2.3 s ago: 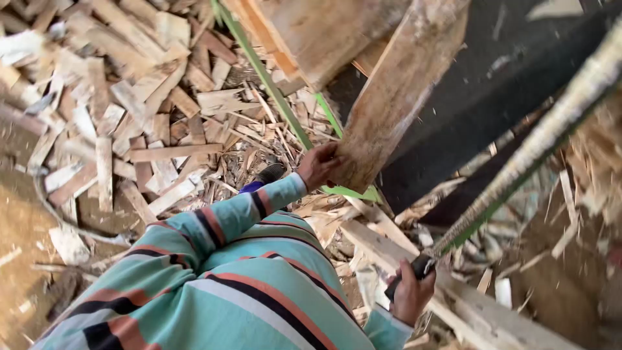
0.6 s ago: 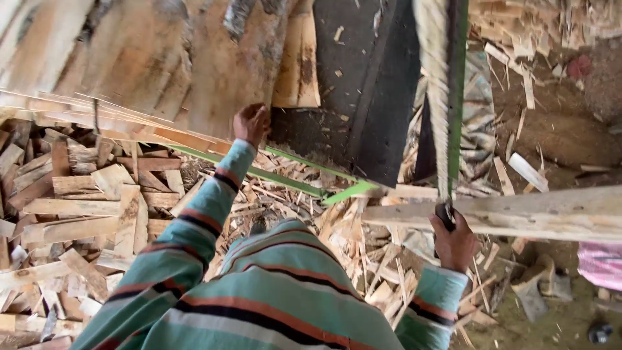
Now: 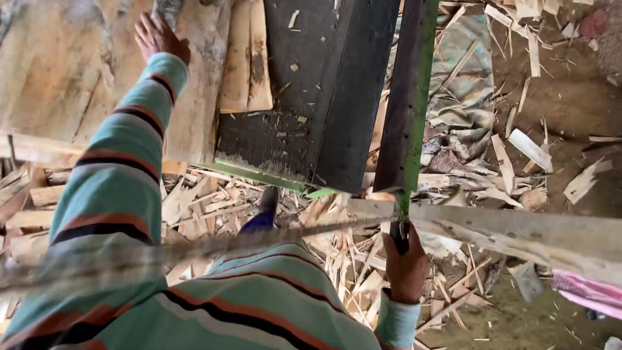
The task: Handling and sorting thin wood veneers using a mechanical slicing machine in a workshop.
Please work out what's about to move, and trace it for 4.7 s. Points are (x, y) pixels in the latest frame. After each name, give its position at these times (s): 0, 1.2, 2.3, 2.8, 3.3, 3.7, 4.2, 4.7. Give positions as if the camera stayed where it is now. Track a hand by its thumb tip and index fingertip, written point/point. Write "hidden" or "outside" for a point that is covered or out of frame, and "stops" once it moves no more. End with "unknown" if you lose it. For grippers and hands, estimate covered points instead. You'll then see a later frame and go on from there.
green cutter blade lever with black handle: (408, 107) (413, 102) (414, 113) (407, 118) (409, 112) (410, 106) (414, 130) (414, 130)
wide veneer sheet with dark knot: (190, 73) (172, 63) stops
long narrow veneer strip: hidden hidden (249, 10) outside outside (287, 64) (306, 114) (309, 125)
gray bark scrap with thin tail: hidden outside (288, 8) (281, 10) (278, 14) (265, 63) (272, 118) (278, 137)
left hand: (189, 42)/(153, 13) outside (278, 2)/(278, 6) outside (281, 3)/(277, 5) (292, 178)/(289, 178) (311, 232)/(311, 237) (314, 243)/(306, 238)
right hand: (387, 236)/(402, 221) (390, 253)/(410, 239) (384, 252)/(410, 238) (377, 254)/(398, 246) (375, 250)/(396, 243) (381, 239)/(399, 234) (338, 228)/(343, 213) (302, 223)/(317, 199)

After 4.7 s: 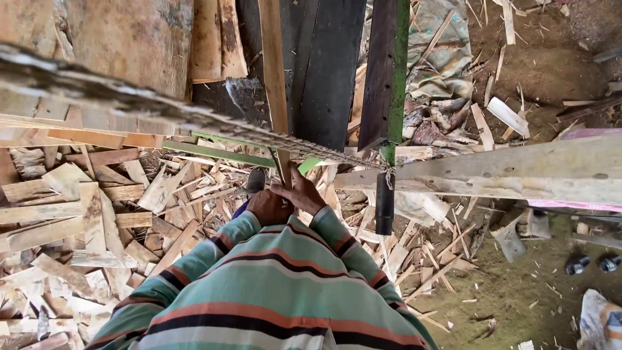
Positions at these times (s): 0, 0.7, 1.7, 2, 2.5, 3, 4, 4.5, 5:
green cutter blade lever with black handle: (386, 87) (386, 87) (386, 87) (386, 87) (383, 89) (395, 90) (394, 93) (389, 100) (380, 98)
long narrow veneer strip: (275, 83) (310, 99) (294, 90) (293, 95) (314, 83) (324, 91) (343, 84) (353, 83) (354, 86)
gray bark scrap with thin tail: (243, 97) (298, 97) hidden hidden (229, 84) stops
left hand: (290, 207)/(283, 203) (309, 189)/(317, 183) (285, 164)/(275, 143) (284, 172)/(272, 148) (294, 184)/(293, 167) (302, 191)/(300, 167) (326, 150)/(323, 146) (335, 141)/(335, 127) (338, 145)/(338, 125)
right hand: (274, 184)/(289, 161) (329, 193)/(321, 193) (375, 240)/(386, 242) (387, 217)/(370, 210) (373, 199)/(376, 188) (386, 201)/(391, 180) (385, 199)/(391, 177) (373, 207)/(386, 188) (361, 202)/(376, 189)

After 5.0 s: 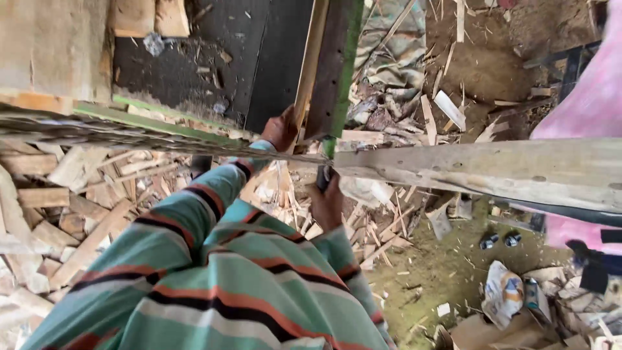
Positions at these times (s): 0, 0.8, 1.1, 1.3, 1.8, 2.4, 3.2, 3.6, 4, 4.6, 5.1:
green cutter blade lever with black handle: (335, 78) (347, 79) (325, 82) (333, 74) (338, 75) (338, 75) (338, 87) (328, 81) (326, 86) (343, 82) (318, 82)
long narrow veneer strip: (310, 63) (303, 64) (307, 53) (308, 51) (299, 61) (275, 71) (283, 73) (301, 66) (301, 66) (296, 68) (288, 57)
left hand: (292, 125)/(292, 104) (287, 118)/(285, 93) (293, 106)/(289, 86) (289, 113)/(287, 94) (278, 126)/(277, 109) (251, 162)/(246, 152) (272, 142)/(264, 122) (285, 126)/(283, 110) (286, 118)/(284, 104) (285, 114)/(280, 100) (273, 113)/(266, 102)
right hand: (310, 184)/(326, 172) (329, 184)/(339, 170) (296, 186)/(312, 179) (303, 183)/(318, 177) (321, 181)/(331, 168) (322, 180)/(340, 159) (325, 176)/(336, 157) (310, 175)/(329, 160) (308, 172)/(325, 159) (327, 174)/(343, 158) (295, 179)/(309, 176)

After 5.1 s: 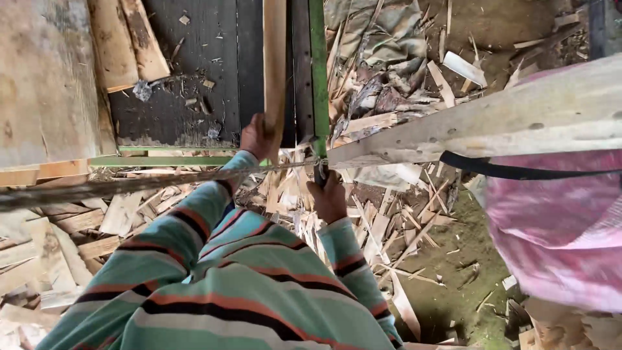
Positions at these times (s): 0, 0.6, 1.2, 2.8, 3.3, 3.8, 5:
green cutter blade lever with black handle: (311, 83) (325, 72) (324, 81) (333, 98) (317, 88) (319, 86) (323, 86)
long narrow veneer strip: (275, 68) (229, 64) (199, 86) hidden (153, 63) (245, 105) (291, 77)
left hand: (274, 126)/(265, 116) (204, 148)/(189, 149) (190, 154)/(201, 147) unknown
right hand: (310, 184)/(323, 178) (325, 177)/(339, 162) (325, 175)/(335, 164) (334, 181)/(344, 164) (313, 177)/(324, 176) (317, 172)/(327, 168) (325, 181)/(339, 158)

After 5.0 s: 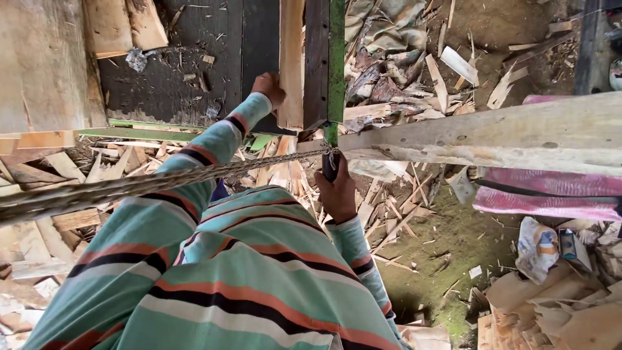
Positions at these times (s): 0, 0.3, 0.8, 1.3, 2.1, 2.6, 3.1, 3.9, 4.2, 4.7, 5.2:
green cutter blade lever with black handle: (325, 73) (320, 71) (323, 74) (314, 69) (319, 66) (303, 78) (275, 77) outside stops
long narrow veneer strip: (291, 58) (291, 58) (295, 63) (276, 56) (226, 38) (142, 46) (119, 14) (189, 75) (189, 82) outside hidden
left hand: (279, 88)/(280, 81) (281, 82)/(281, 75) (286, 82)/(285, 76) (268, 83)/(268, 80) (201, 86)/(193, 77) (10, 63)/(1, 47) outside (175, 70)/(179, 64) (187, 69)/(186, 65) (132, 66)/(138, 55) (47, 130)/(46, 123)
right hand: (318, 172)/(335, 150) (315, 169)/(333, 147) (318, 170)/(336, 154) (308, 170)/(322, 157) (318, 170)/(335, 159) (308, 171)/(326, 158) (283, 176)/(301, 159) (224, 174)/(238, 160) (203, 183)/(208, 178) (200, 76)/(212, 52) (197, 139)/(205, 120)

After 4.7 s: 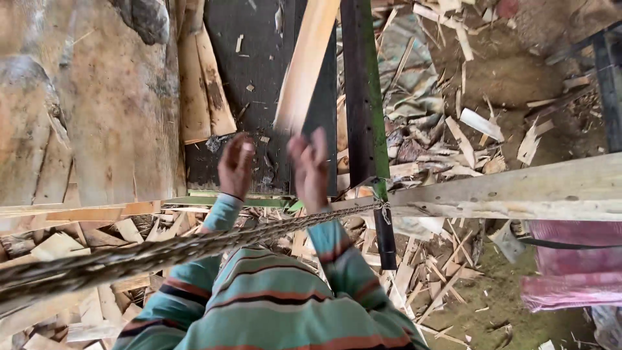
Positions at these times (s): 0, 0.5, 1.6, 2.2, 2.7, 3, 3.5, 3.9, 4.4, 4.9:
left hand: (249, 143)/(250, 133) (174, 196)/(170, 189) (73, 228)/(83, 223) (19, 233)/(15, 225) outside outside outside outside outside (132, 174)/(126, 140)
right hand: (306, 148)/(312, 127) (286, 196)/(289, 179) (174, 211)/(177, 197) (180, 206)/(184, 191) (128, 215)/(126, 183) (96, 218)/(106, 184) (93, 206)/(82, 170) (116, 187)/(124, 179) (166, 154)/(179, 155) (235, 150)/(233, 145)

